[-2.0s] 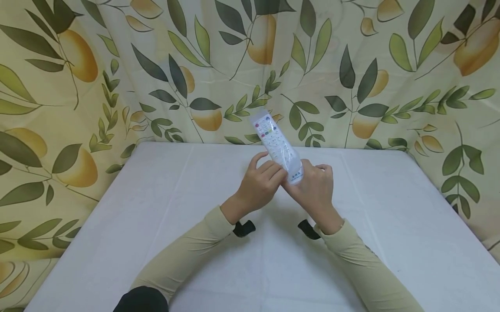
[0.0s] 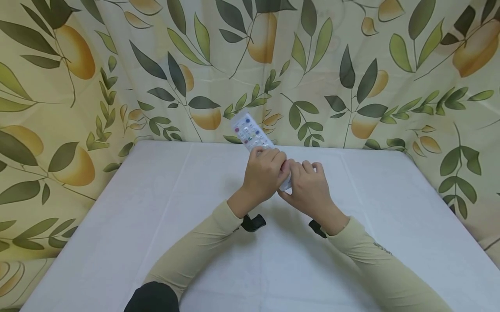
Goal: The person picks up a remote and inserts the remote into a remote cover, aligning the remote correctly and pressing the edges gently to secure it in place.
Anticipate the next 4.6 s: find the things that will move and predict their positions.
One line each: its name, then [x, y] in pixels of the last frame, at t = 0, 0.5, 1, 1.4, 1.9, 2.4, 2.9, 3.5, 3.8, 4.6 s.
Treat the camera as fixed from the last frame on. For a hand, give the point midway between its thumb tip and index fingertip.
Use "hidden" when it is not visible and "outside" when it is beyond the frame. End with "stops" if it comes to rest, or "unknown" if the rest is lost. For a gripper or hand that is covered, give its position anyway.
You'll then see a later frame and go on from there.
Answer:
white remote control: [265, 152] [277, 148] [287, 140] [285, 144] [286, 146] [284, 144] [280, 145] [270, 161] [267, 170] [278, 153]
clear plastic remote cover: [263, 150] [276, 147] [286, 138] [285, 144] [286, 146] [284, 144] [280, 145] [270, 161] [267, 170] [278, 153]
left hand: [295, 162] [298, 169] [285, 161] [287, 169] [292, 177] [289, 170] [306, 170] [301, 162] [302, 170] [306, 185]
right hand: [293, 175] [300, 175] [305, 171] [305, 176] [303, 174] [307, 169] [305, 171] [300, 180] [296, 188] [303, 176]

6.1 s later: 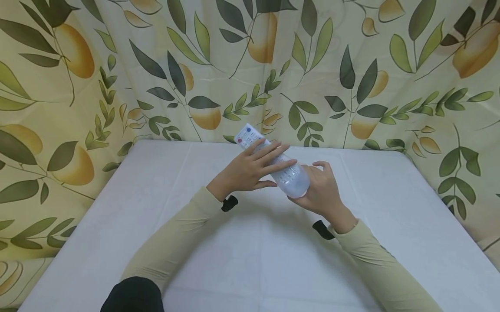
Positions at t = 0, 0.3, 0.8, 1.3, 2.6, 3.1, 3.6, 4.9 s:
white remote control: [273, 161] [271, 165] [270, 165] [276, 165] [276, 165] [270, 171] [274, 171] [272, 152]
clear plastic remote cover: [273, 161] [271, 165] [270, 166] [276, 165] [276, 165] [270, 171] [274, 172] [272, 153]
left hand: [293, 173] [285, 163] [286, 165] [278, 161] [281, 163] [278, 170] [280, 169] [291, 175]
right hand: [301, 180] [302, 180] [306, 174] [310, 168] [315, 165] [307, 175] [310, 179] [307, 170]

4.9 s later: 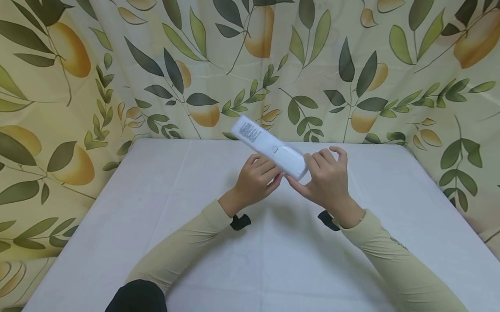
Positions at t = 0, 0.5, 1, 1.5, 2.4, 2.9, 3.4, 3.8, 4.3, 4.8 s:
white remote control: [270, 148] [273, 147] [268, 159] [263, 160] [266, 164] [264, 164] [264, 165] [261, 169] [259, 173] [259, 173]
clear plastic remote cover: [270, 149] [273, 148] [268, 160] [263, 162] [266, 165] [264, 166] [264, 167] [261, 170] stops
left hand: [290, 171] [283, 165] [281, 159] [275, 161] [278, 165] [275, 164] [276, 166] [273, 169] [272, 174] [272, 173]
right hand: [306, 166] [310, 165] [309, 168] [305, 180] [303, 181] [301, 180] [305, 181] [303, 184] [305, 184] [309, 183]

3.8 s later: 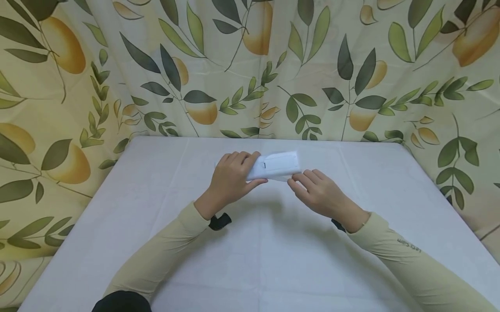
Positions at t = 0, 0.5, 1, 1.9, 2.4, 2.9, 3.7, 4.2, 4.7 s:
white remote control: [259, 167] [258, 172] [257, 171] [258, 173] [261, 173] [261, 176] [259, 185] [258, 186] [262, 186]
clear plastic remote cover: [259, 169] [258, 173] [259, 172] [259, 172] [262, 174] [261, 176] [260, 186] [260, 187] [264, 187]
left hand: [271, 168] [270, 172] [270, 171] [273, 172] [276, 173] [274, 175] [271, 186] stops
right hand: [302, 183] [304, 183] [308, 182] [306, 181] [309, 180] [308, 177] [309, 199] [308, 209] [307, 211]

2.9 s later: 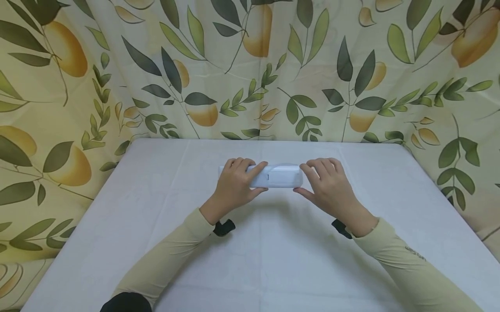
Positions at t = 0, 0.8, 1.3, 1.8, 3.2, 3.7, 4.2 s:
white remote control: [261, 177] [259, 186] [258, 187] [263, 187] [251, 187] [253, 193] [259, 201]
clear plastic remote cover: [262, 177] [261, 187] [260, 188] [264, 188] [253, 188] [255, 195] [260, 201]
left hand: [275, 176] [271, 188] [271, 187] [274, 188] [262, 186] [265, 196] [270, 202]
right hand: [308, 178] [310, 200] [308, 209] [307, 212] [303, 187] [296, 209] [300, 211]

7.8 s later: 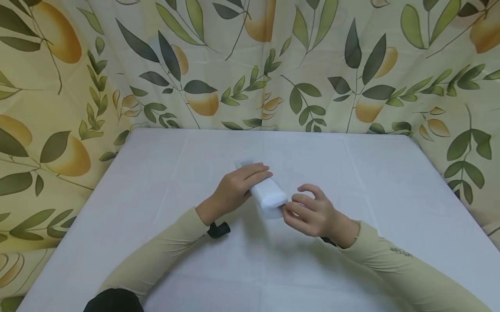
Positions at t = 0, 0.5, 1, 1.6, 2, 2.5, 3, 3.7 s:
white remote control: [262, 186] [259, 187] [254, 191] [249, 192] [242, 193] [251, 198] [255, 195] [259, 192]
clear plastic remote cover: [263, 189] [260, 189] [257, 195] [252, 195] [243, 194] [252, 199] [255, 195] [259, 192]
left hand: [274, 179] [268, 178] [264, 182] [255, 183] [251, 184] [263, 187] [273, 193] [276, 191]
right hand: [294, 208] [301, 211] [303, 211] [298, 214] [295, 215] [294, 224] [297, 210] [290, 190]

